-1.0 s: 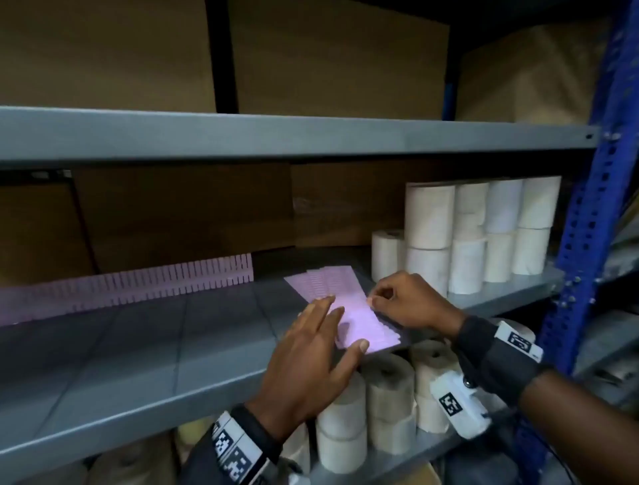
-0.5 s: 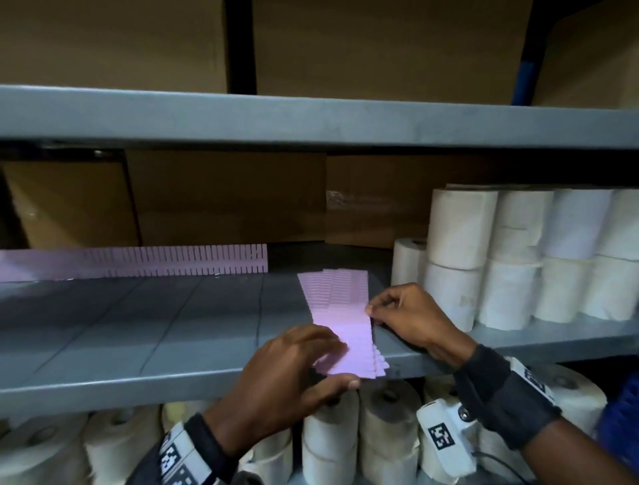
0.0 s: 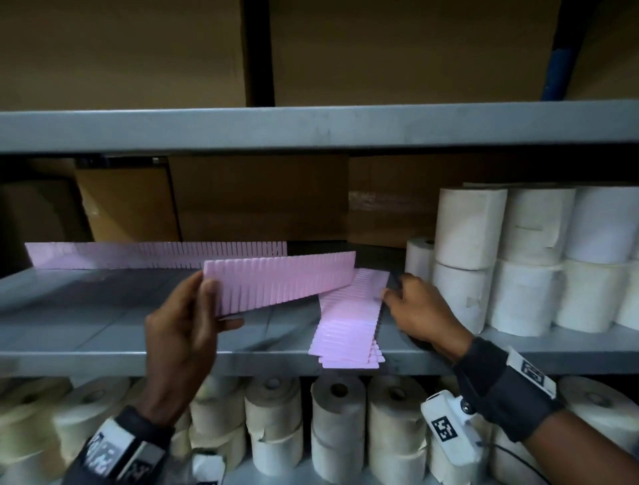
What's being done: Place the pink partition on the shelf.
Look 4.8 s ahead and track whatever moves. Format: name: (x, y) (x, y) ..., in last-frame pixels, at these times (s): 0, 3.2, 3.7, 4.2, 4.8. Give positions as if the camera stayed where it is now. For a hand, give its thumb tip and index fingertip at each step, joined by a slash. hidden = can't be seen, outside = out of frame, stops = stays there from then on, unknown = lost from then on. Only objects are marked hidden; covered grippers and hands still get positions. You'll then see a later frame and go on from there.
pink slotted partition strip: (282, 281) outside outside outside outside
right hand: (380, 286)/(386, 293) (18, 206)/(23, 219) (24, 227)/(35, 237) (20, 238)/(38, 247) (20, 239)/(39, 244)

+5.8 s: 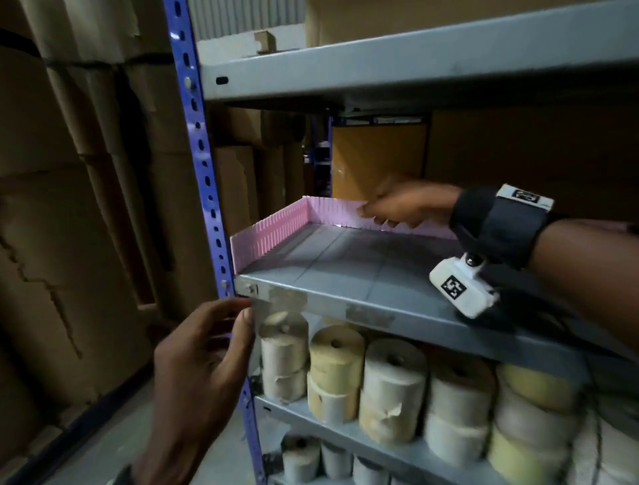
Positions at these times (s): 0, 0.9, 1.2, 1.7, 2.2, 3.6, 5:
pink slotted partition strip: hidden outside outside outside outside (345, 201) (289, 215)
left hand: (253, 314)/(254, 308) outside outside outside outside unknown
right hand: (356, 211)/(367, 218) outside outside outside outside (465, 155)/(459, 161) (347, 167)/(347, 177)

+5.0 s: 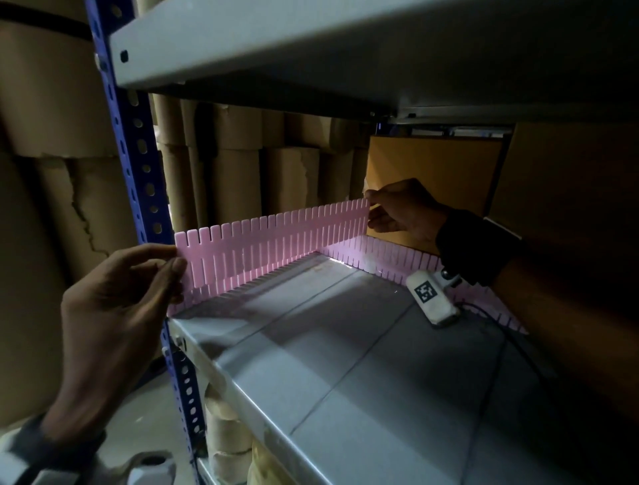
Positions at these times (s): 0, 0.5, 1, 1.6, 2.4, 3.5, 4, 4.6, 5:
pink slotted partition strip: (280, 243) (284, 267) (296, 284) (299, 283) (294, 290) (304, 297) stops
right hand: (367, 191)/(367, 204) (360, 225)/(365, 236) (360, 232)/(368, 239) (362, 229)/(370, 234) (366, 215)/(388, 234) unknown

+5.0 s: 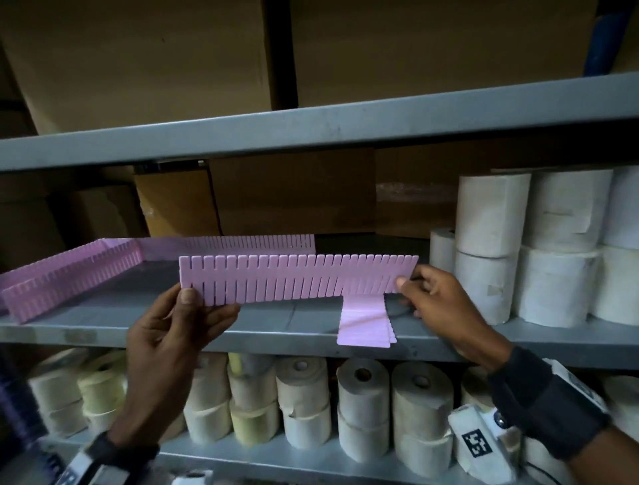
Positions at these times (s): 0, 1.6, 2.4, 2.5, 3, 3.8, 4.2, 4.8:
pink slotted partition strip: (300, 277) (114, 259) (113, 245) (114, 246) (119, 258) (135, 276) (132, 277) (130, 276)
right hand: (397, 279)/(392, 277) (168, 209)/(174, 219) (167, 207)/(173, 214) (168, 209)/(174, 216) (175, 224)/(180, 227) (169, 238)/(177, 237) stops

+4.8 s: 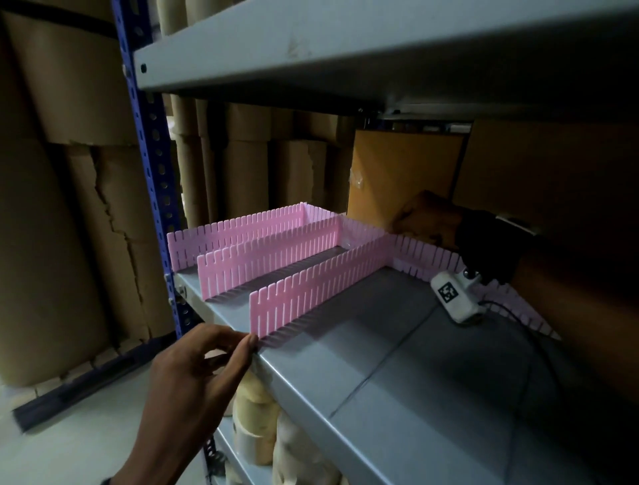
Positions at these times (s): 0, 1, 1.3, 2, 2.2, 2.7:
pink slotted partition strip: (327, 279) (314, 302) stops
left hand: (257, 349)/(256, 348) (235, 372)/(236, 344) (198, 458)/(207, 430) unknown
right hand: (388, 229)/(395, 229) (382, 211)/(397, 217) (415, 272)/(438, 287) unknown

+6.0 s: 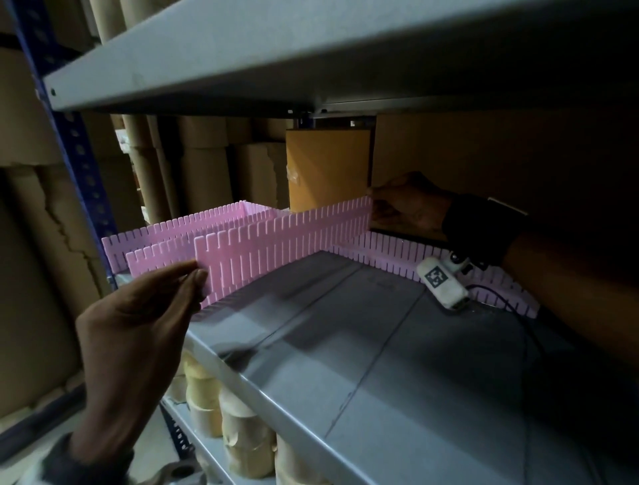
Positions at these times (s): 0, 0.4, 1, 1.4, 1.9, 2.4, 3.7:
pink slotted partition strip: (290, 242) (297, 255) (305, 287) (305, 287) (303, 289) (301, 290) (252, 353)
right hand: (365, 191)/(370, 201) (363, 212)/(368, 218) (364, 228)/(373, 229) (362, 226)/(373, 229) stops

